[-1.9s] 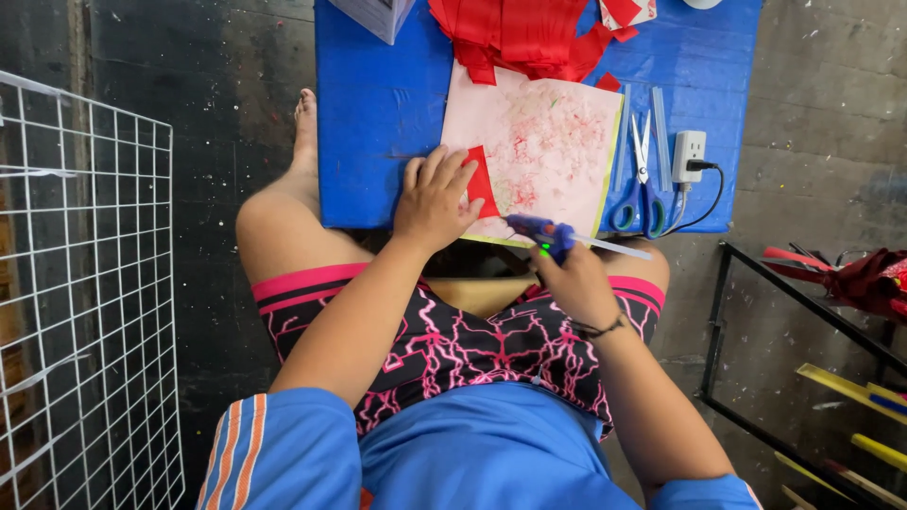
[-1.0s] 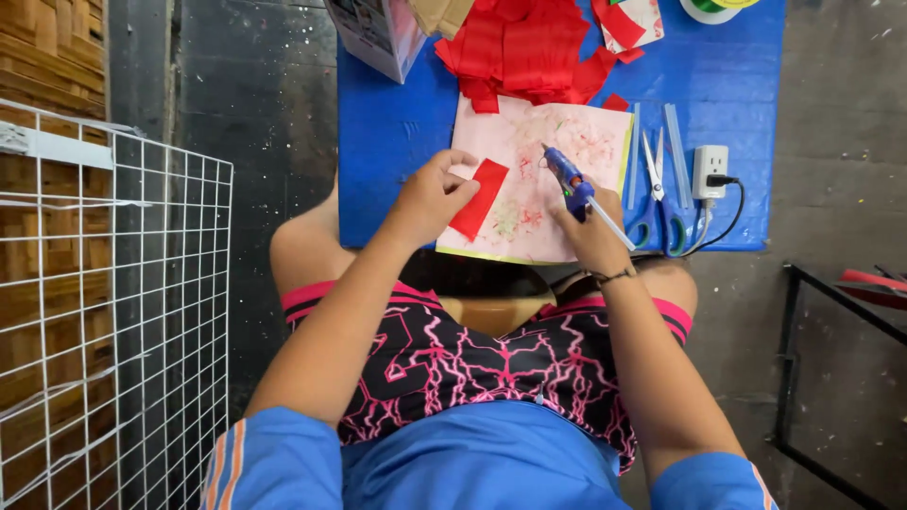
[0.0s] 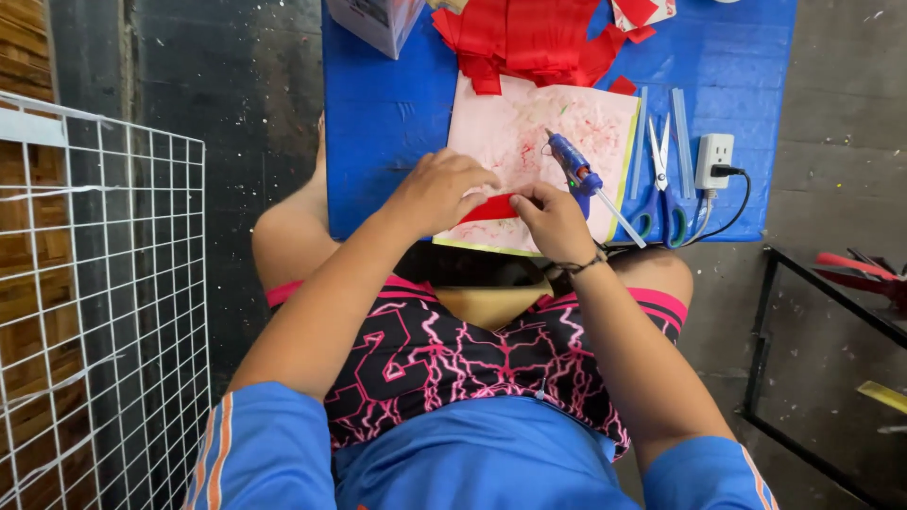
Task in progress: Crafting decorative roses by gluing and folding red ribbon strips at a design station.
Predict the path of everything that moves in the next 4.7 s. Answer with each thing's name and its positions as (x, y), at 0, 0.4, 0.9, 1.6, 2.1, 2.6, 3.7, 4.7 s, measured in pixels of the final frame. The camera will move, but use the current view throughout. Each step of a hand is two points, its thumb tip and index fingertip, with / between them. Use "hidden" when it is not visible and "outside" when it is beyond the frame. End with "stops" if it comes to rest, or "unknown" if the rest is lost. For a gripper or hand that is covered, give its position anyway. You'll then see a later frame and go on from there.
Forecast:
red ribbon strip: (490, 208) (482, 209) (482, 210) (482, 209) (482, 211) (484, 210) (509, 207) (499, 237)
left hand: (483, 199)/(496, 187) (475, 200)/(484, 204) (476, 200)/(482, 201) (475, 201)/(482, 198) (476, 201)/(485, 205) (474, 202)/(485, 203) (498, 204)/(492, 198) (487, 223)/(470, 194)
right hand: (514, 200)/(512, 200) (505, 206)/(502, 199) (507, 213)/(500, 206) (510, 215)/(503, 208) (518, 218)/(509, 210) (518, 222)/(512, 208) (526, 218)/(533, 187) (551, 231)/(549, 200)

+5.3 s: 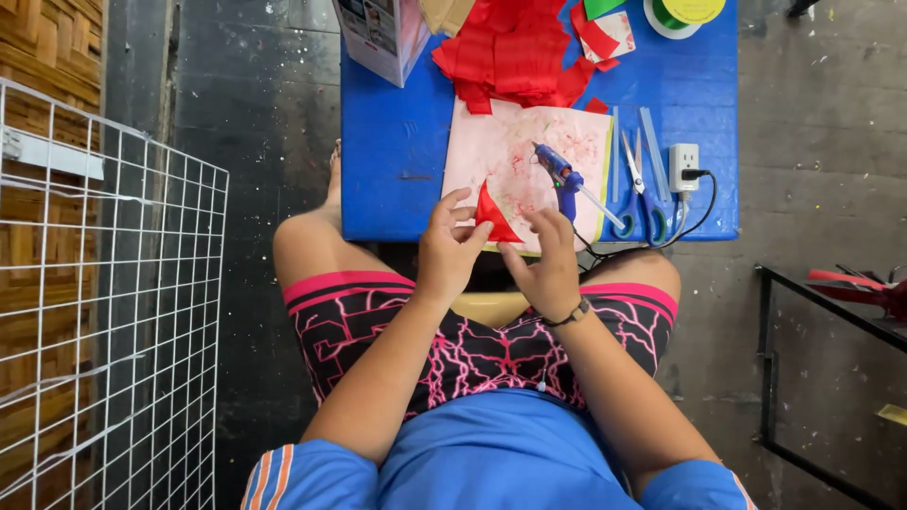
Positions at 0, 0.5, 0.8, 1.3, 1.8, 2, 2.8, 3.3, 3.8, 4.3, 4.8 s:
red ribbon strip: (492, 217) (492, 214) (491, 213) (496, 215) (499, 216) (495, 215) (496, 216) (508, 212) (511, 215) (516, 220) (516, 236)
left hand: (487, 226)/(465, 190) (489, 225)/(462, 187) (491, 226)/(466, 187) (500, 235)/(462, 186) (502, 235)/(472, 183) (498, 232)/(471, 183) (501, 234)/(480, 186) (509, 236)/(483, 183) (509, 241)/(486, 177) (514, 244)/(494, 180) (516, 257)/(509, 215)
right hand: (502, 241)/(525, 211) (504, 237)/(507, 230) (505, 236)/(508, 234) (503, 239)/(507, 238) (509, 241)/(509, 242) (507, 240)/(505, 244) (522, 249)/(525, 237) (515, 240)/(526, 240) (512, 239)/(523, 231) (521, 238)/(524, 235) (537, 207)/(535, 203)

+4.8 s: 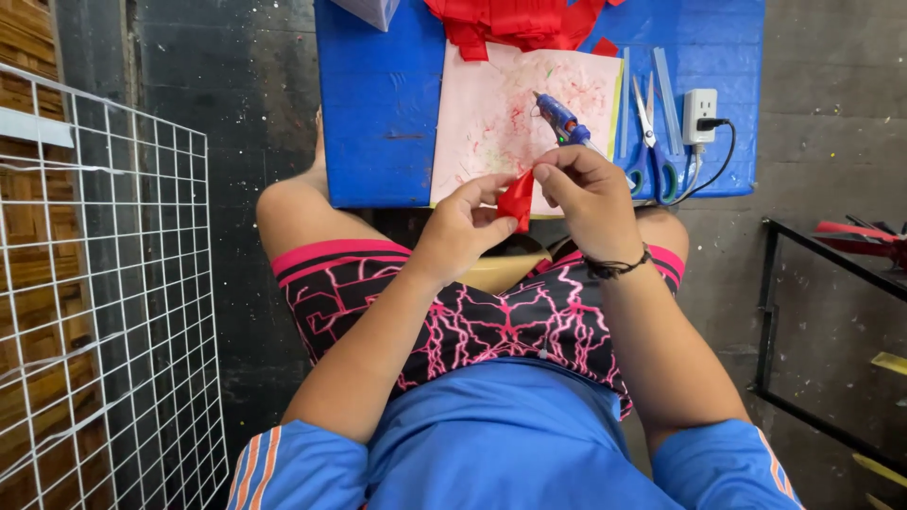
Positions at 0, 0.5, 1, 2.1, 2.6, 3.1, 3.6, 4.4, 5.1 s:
red ribbon strip: (517, 200) (511, 213) (512, 213) (516, 207) (521, 233) (521, 238) (538, 245) (543, 252) (486, 235)
left hand: (517, 224)/(510, 176) (511, 203)/(517, 198) (510, 198)/(516, 194) (521, 191)/(521, 192) (520, 206)/(523, 208) (522, 199)/(523, 208) (521, 221)/(540, 216) (549, 247)/(542, 240) (492, 223)/(485, 213)
right hand: (540, 167)/(538, 163) (530, 199)/(532, 194) (542, 208)/(528, 204) (536, 207)/(530, 201) (530, 221)/(530, 229) (564, 224)/(553, 212) (551, 251)/(551, 259) (561, 273)/(561, 278) (652, 180)/(670, 154)

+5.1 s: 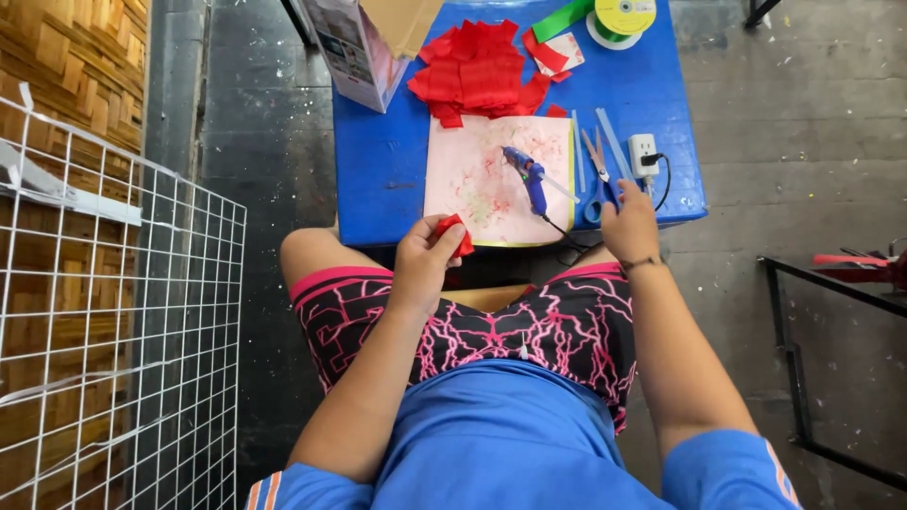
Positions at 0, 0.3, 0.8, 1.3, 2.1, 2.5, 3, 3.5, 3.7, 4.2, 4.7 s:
blue-handled scissors: (604, 176) (604, 178) (652, 201) (513, 285) (522, 278) (511, 284) (514, 286) (526, 278) (514, 288) (511, 287) (555, 272)
red ribbon strip: (456, 235) (454, 236) (469, 238) (486, 252) stops
left hand: (459, 224)/(455, 220) (458, 227)/(452, 222) (471, 231)/(467, 224) (498, 249)/(484, 229) (495, 247)/(480, 228) (498, 248)/(480, 231) (496, 249)/(478, 229) stops
right hand: (608, 203)/(620, 181) (595, 208)/(615, 197) (617, 235)/(645, 204) (511, 353)/(506, 284) (518, 340)/(516, 279) (507, 346)/(509, 285) (512, 351)/(508, 289) (517, 338)/(516, 283) (510, 353)/(507, 292) (506, 346)/(511, 292) (535, 321)/(542, 280)

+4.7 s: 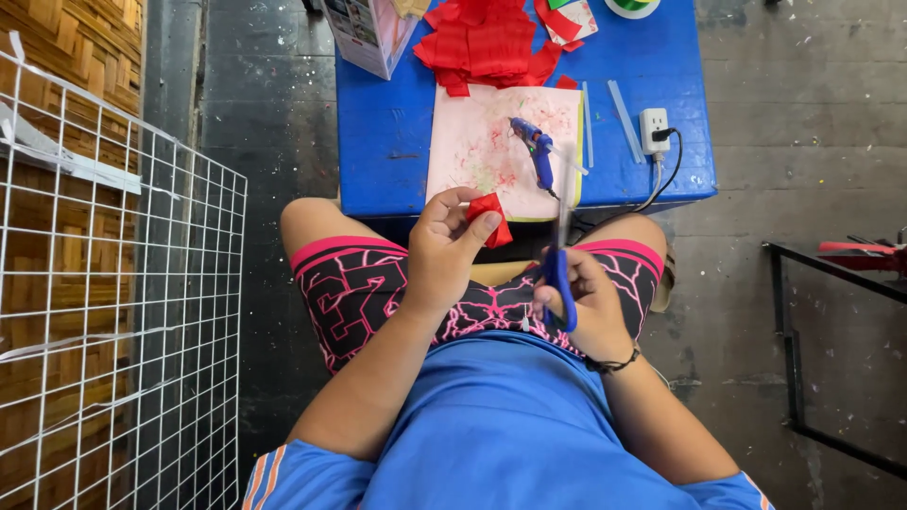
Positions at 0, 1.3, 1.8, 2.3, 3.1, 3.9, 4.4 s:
blue hot glue gun: (536, 140) (536, 140) (536, 140) (536, 140) (536, 140) (532, 149) (494, 161)
blue-handled scissors: (560, 244) (525, 230) (541, 243) (644, 194) (618, 140) (605, 133) (605, 133)
red ribbon strip: hidden hidden hidden hidden (456, 147) (463, 174) (463, 175)
left hand: (495, 215)/(478, 195) outside (454, 29)/(463, 38) (436, 71)/(437, 76) (466, 171)/(462, 170) (470, 194)/(462, 169) (471, 192)/(462, 169)
right hand: (538, 294)/(546, 253) (506, 272)/(508, 253) (529, 276)/(529, 232) (613, 237)/(637, 208) (618, 170)/(626, 158) (517, 165)/(531, 167) (481, 167)/(497, 181)

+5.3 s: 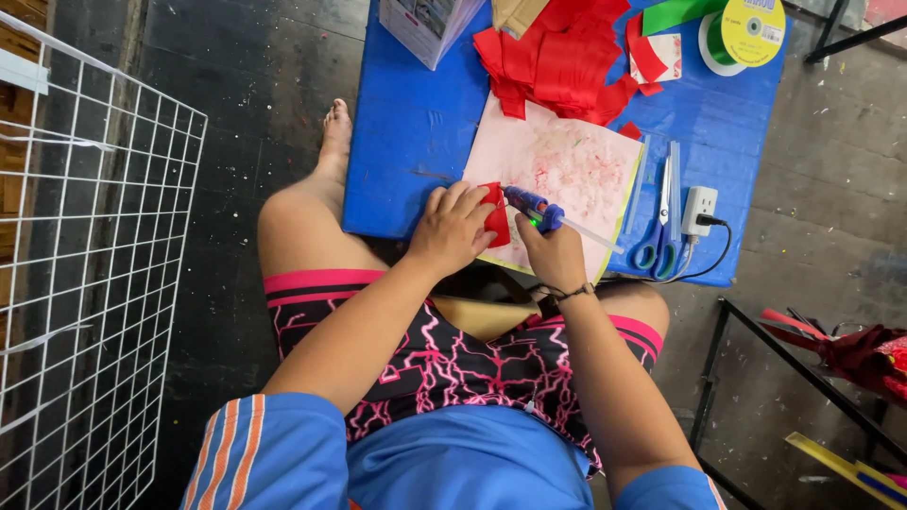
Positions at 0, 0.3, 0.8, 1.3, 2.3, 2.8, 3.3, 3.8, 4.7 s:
blue hot glue gun: (534, 207) (536, 211) (537, 218) (539, 227) (542, 249) (552, 264) (604, 225) (612, 206) (631, 200)
left hand: (494, 233)/(493, 206) (494, 233)/(493, 206) (492, 232)/(492, 207) (494, 232)/(493, 211) (494, 231)/(493, 210) (492, 226)/(492, 198) (495, 200)/(490, 194) (512, 214)/(534, 182) (507, 216)/(530, 191)
right hand: (516, 220)/(532, 234) (515, 223)/(533, 238) (520, 235)/(536, 244) (521, 244)/(538, 248) (527, 268)/(542, 268) (532, 276)/(545, 271) (583, 241)/(586, 241) (579, 251)/(607, 242) (527, 219)/(524, 212)

